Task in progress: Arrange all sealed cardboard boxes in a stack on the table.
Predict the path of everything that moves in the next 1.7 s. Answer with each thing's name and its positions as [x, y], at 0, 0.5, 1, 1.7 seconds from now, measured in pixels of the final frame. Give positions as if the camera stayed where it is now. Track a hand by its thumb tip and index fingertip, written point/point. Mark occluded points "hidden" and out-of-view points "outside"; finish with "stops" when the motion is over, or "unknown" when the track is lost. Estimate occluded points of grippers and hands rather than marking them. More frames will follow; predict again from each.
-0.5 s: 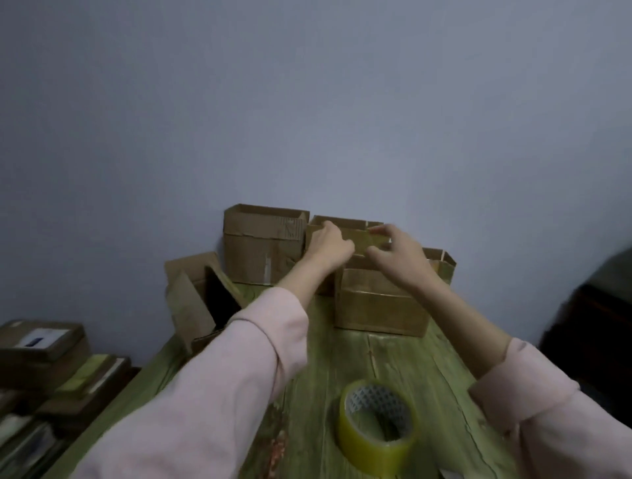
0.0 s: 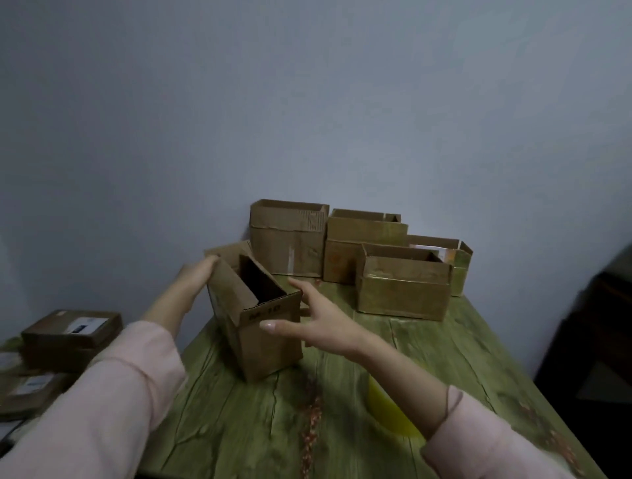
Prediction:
open cardboard box with white label: [255, 314] [289, 280] [306, 262] [305, 276]
left hand: [221, 255]/[204, 268] [264, 266]/[242, 277] [289, 261]/[263, 261] [419, 355]/[390, 322]
right hand: [264, 324]/[289, 275] [331, 273]/[329, 281] [320, 273]/[338, 264] [444, 327]/[428, 320]

